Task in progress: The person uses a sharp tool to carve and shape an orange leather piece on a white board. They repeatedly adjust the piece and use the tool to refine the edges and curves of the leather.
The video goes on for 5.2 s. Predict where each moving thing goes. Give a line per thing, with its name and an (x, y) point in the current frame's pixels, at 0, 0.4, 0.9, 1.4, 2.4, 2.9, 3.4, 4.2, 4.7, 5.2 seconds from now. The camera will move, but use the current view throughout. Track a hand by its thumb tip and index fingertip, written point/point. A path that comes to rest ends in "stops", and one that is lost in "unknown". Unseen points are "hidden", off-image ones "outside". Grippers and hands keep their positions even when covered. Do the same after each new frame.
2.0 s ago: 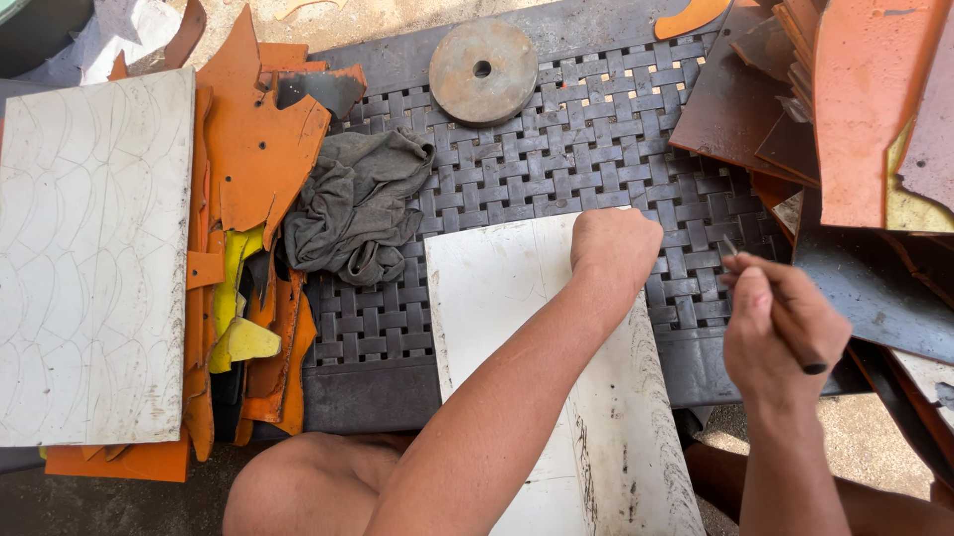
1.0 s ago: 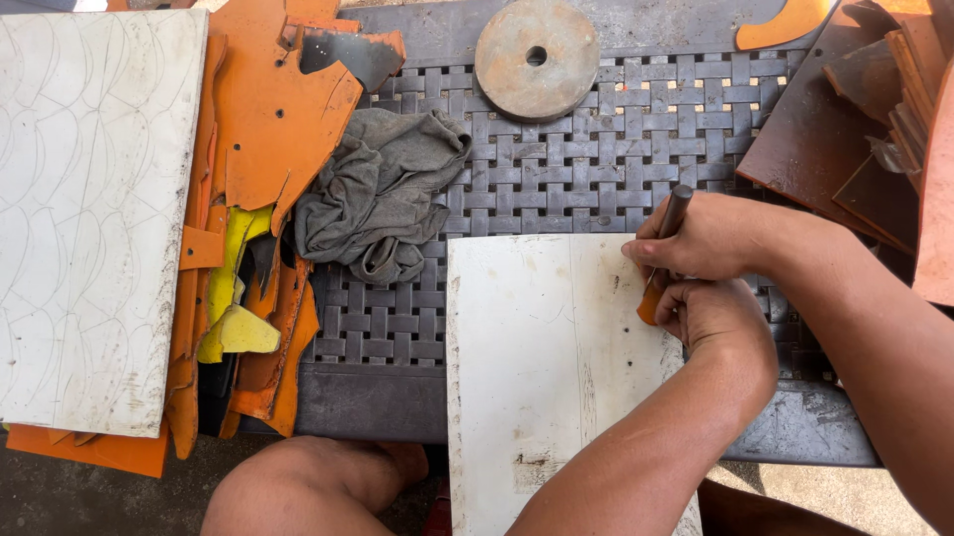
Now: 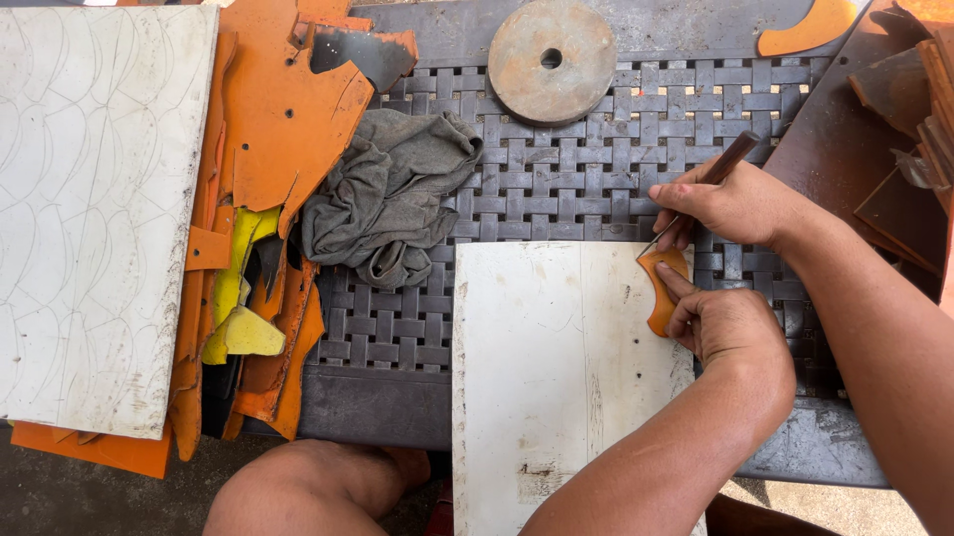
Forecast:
wooden-handled awl: (704, 188) (780, 162) outside (658, 483) (640, 422) (624, 399) (587, 353) stops
small curved orange leather piece: (663, 287) (649, 279) (516, 401) (556, 339) (562, 353) (550, 334) (548, 306) stops
stained white board: (575, 399) (575, 399) (587, 412) (642, 342) (658, 340) stops
left hand: (676, 326)/(669, 319) (688, 326)/(670, 316) (534, 487)/(511, 416) (587, 407)/(551, 351) (533, 362)/(526, 338) (547, 369)/(550, 338) (540, 329)/(542, 289) (533, 329)/(539, 290) (533, 328)/(539, 291) (506, 323)/(541, 291)
right hand: (654, 190)/(664, 227) (710, 169)/(727, 187) outside/(683, 485) outside/(653, 468) (594, 428)/(606, 389) (573, 414)/(593, 342) (532, 368)/(561, 306) (529, 363)/(553, 305) (530, 363)/(555, 310) (530, 367)/(553, 313)

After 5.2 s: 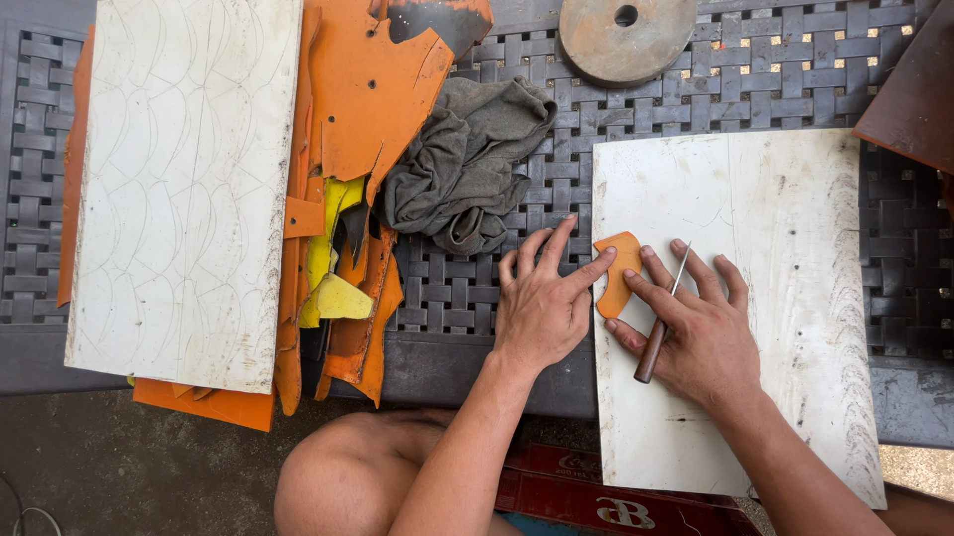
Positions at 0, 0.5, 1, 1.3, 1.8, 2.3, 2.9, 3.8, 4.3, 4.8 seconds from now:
wooden-handled awl: (662, 317) (659, 320) (775, 209) (719, 183) (712, 197) (648, 358) (599, 407) (649, 390) (675, 190) (612, 220)
small curved orange leather piece: (619, 271) (618, 274) (623, 272) (624, 269) (624, 267) (624, 263) hidden hidden (623, 274) (608, 297)
left hand: (578, 290)/(614, 258) (604, 301)/(610, 257) (587, 291)/(617, 246) (589, 288)/(621, 239) (591, 285)/(621, 236) (600, 292)/(619, 242) (626, 278)/(627, 276) (620, 278)/(620, 278) (623, 290)/(631, 278) (617, 275)/(633, 282)
right hand: (605, 331)/(627, 279) (605, 334)/(627, 282) (744, 169)/(684, 201) (666, 178)/(656, 212) (659, 185)/(648, 218) (630, 308)/(639, 342) (578, 374)/(588, 350) (630, 348)/(629, 351) (621, 195)/(623, 215) (571, 252)/(601, 275)

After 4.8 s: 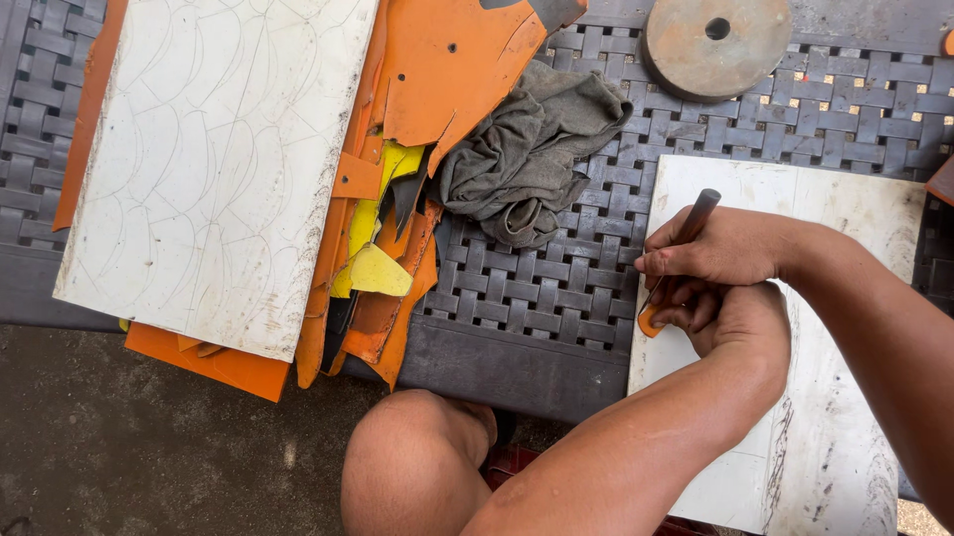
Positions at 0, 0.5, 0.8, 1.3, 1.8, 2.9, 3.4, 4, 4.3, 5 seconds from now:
wooden-handled awl: (684, 238) (681, 210) (698, 203) (630, 234) (716, 189) outside (820, 364) (747, 397) (736, 386) (735, 378)
small curved orange leather piece: (651, 314) (660, 294) (661, 294) (652, 307) (659, 295) (671, 312) (693, 348) (675, 355) (686, 335) (685, 325)
stained white board: (772, 345) (772, 345) (772, 345) (772, 345) (772, 345) (772, 345) (760, 369) (757, 358) stops
left hand: (666, 294)/(681, 303) (660, 309)/(670, 303) (664, 300)/(667, 297) (661, 301)/(666, 303) (657, 297)/(659, 293) (663, 386)/(658, 359) (642, 367)/(670, 342) (659, 388)/(669, 334) (666, 363)/(678, 311) (669, 358)/(676, 313)
right hand: (634, 263)/(658, 292) (629, 226)/(656, 234) (646, 222)/(666, 253) (611, 260)/(639, 260) (666, 191)/(671, 224) (905, 273)/(892, 267) (781, 346)/(806, 351) (684, 406)/(702, 348) (680, 390)/(692, 335) (680, 381)/(690, 334)

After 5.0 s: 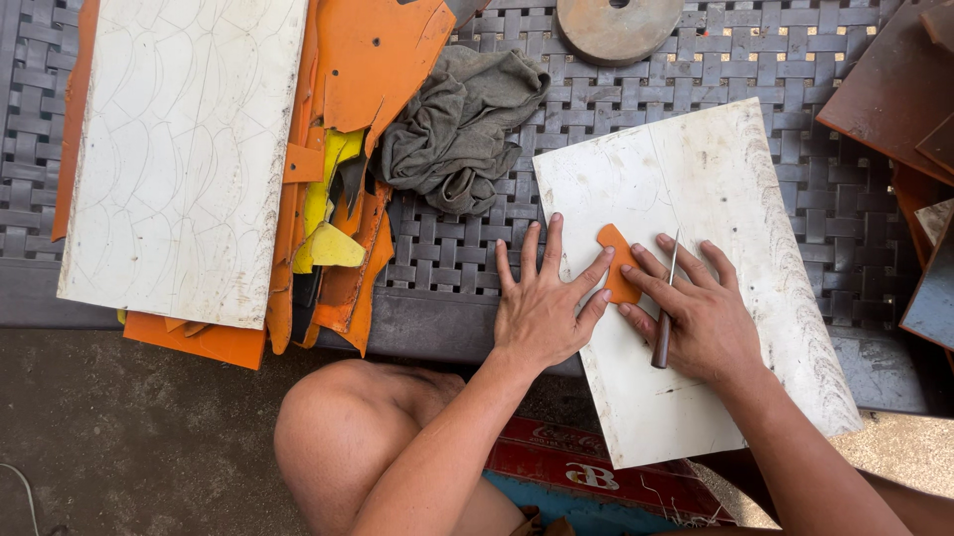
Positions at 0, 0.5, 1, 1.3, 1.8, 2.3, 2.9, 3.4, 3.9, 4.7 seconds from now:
wooden-handled awl: (666, 304) (667, 309) (666, 311) (665, 311) (667, 309) (666, 313) (667, 311) (665, 312) (683, 300) (692, 238)
left hand: (608, 296)/(613, 256) (610, 299)/(614, 257) (610, 299)/(613, 256) (608, 298)/(611, 256) (584, 292)/(612, 254) (582, 293)/(611, 254) (582, 292)/(612, 254) (588, 293)/(611, 252) (599, 288)/(617, 255) (600, 285)/(613, 245)
right hand: (619, 314)/(625, 272) (621, 318)/(627, 276) (623, 322)/(628, 278) (622, 320)/(627, 276) (622, 319)/(627, 275) (619, 325)/(622, 281) (616, 325)/(623, 284) (616, 322)/(621, 282) (639, 295)/(644, 266) (655, 217)/(637, 233)

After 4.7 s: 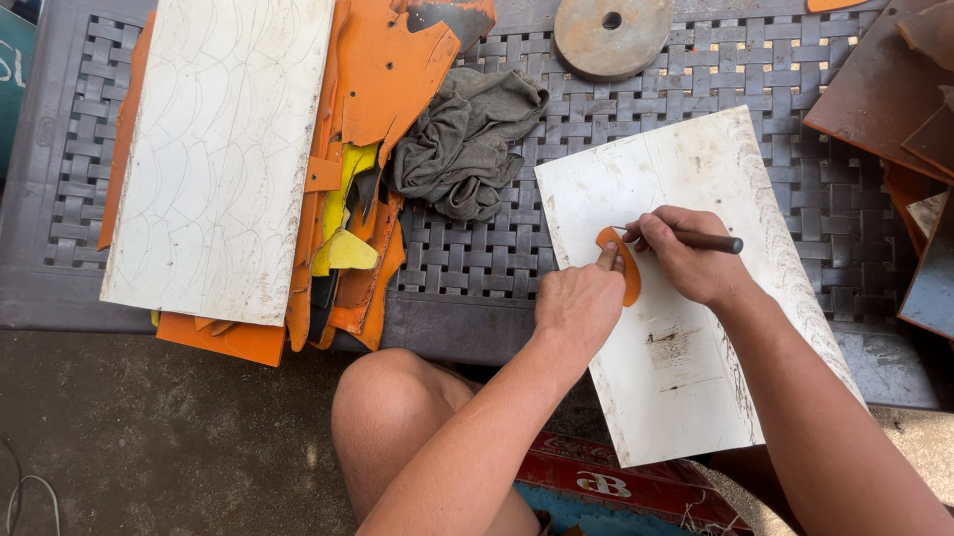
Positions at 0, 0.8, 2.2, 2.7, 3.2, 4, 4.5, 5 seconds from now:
wooden-handled awl: (683, 237) (706, 383) (653, 206) (608, 236) (579, 247) (584, 189) (659, 169) (753, 311)
small curved orange leather piece: (623, 264) (621, 267) (606, 273) (601, 290) (603, 286) (601, 268) (601, 268) (582, 300)
stained white board: (686, 281) (686, 281) (686, 281) (686, 281) (686, 281) (686, 281) (686, 281) (679, 300)
left hand: (599, 284)/(610, 248) (599, 285)/(603, 272) (637, 317)/(631, 302) (636, 318)/(631, 305) (639, 327)/(632, 322) (629, 327)/(623, 313) (630, 317)/(619, 306) (585, 331)/(566, 322)
right hand: (647, 218)/(632, 235) (675, 336)/(650, 336) (602, 208)/(598, 230) (567, 253)/(590, 279) (549, 239)/(587, 243) (554, 199)/(584, 224) (614, 172)/(622, 202) (699, 323)/(751, 292)

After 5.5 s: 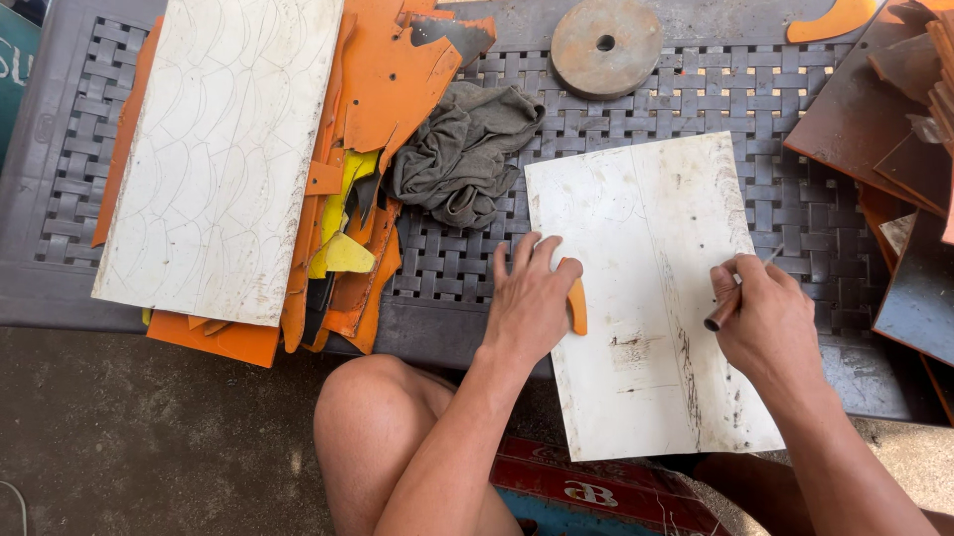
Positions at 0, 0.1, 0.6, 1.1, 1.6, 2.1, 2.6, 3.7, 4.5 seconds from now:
wooden-handled awl: (736, 295) (736, 296) (672, 295) (671, 292) (671, 293) (671, 293) (671, 292) (719, 242) (706, 202)
small curved orange leather piece: (577, 304) (576, 297) (629, 260) (628, 256) (629, 257) (627, 257) (628, 257) (631, 247) (634, 251)
left hand: (550, 295)/(572, 274) (554, 309)/(567, 278) (622, 292)/(617, 252) (622, 290)/(617, 251) (621, 291)/(617, 252) (621, 290)/(616, 249) (595, 285)/(616, 248) (609, 289)/(618, 269) (605, 278)/(623, 246)
right hand: (713, 280)/(725, 286) (706, 274)/(708, 271) (625, 311)/(643, 261) (624, 303)/(643, 261) (623, 305)/(643, 262) (622, 307)/(641, 264) (622, 308)/(639, 265) (682, 217)/(667, 219) (666, 181)/(652, 216)

